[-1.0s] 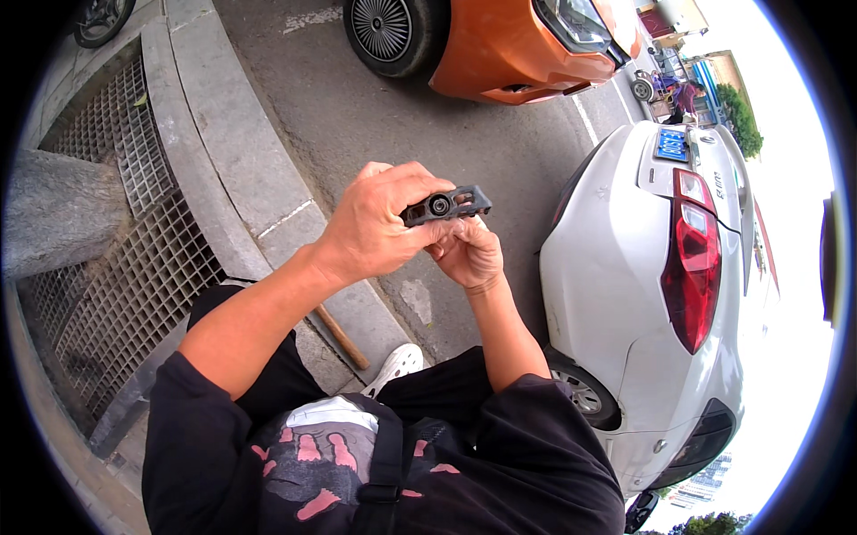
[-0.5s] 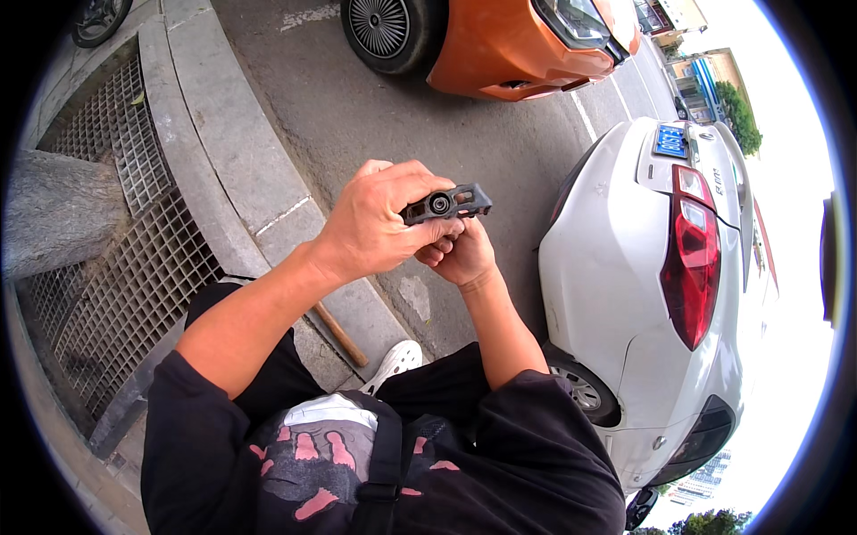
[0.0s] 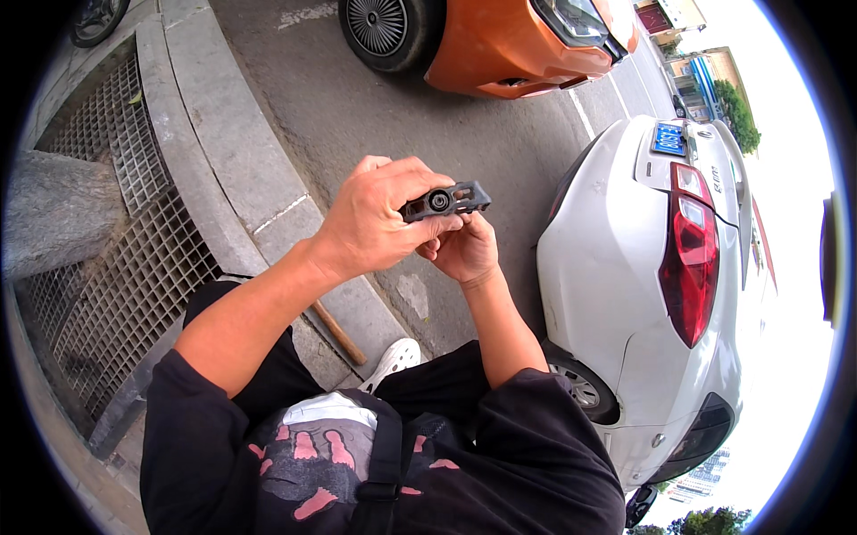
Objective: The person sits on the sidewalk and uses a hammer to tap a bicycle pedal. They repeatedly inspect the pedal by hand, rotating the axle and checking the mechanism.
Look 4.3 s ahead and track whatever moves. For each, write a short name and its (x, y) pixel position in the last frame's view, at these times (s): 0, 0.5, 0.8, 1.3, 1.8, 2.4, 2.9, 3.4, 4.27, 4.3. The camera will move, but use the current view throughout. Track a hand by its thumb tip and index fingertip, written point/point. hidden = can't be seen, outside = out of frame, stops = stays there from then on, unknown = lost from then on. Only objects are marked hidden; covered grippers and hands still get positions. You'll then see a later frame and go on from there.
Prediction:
black bicycle pedal: (442, 202) (445, 218) (436, 217) (385, 221) (368, 221) (359, 212) stops
left hand: (457, 225)/(454, 196) (451, 236)/(453, 210) (444, 232)/(445, 207) (397, 240)/(398, 213) (381, 237)/(386, 214) (376, 228)/(383, 205) (370, 231)/(375, 205) stops
right hand: (470, 206)/(437, 201) (441, 203)/(427, 228) (453, 216)/(431, 215) (394, 216)/(380, 223) (365, 210)/(357, 233) (368, 206)/(347, 217) (366, 217)/(351, 212) (370, 217)/(352, 197) (365, 212)/(351, 226) (364, 212)/(351, 225)

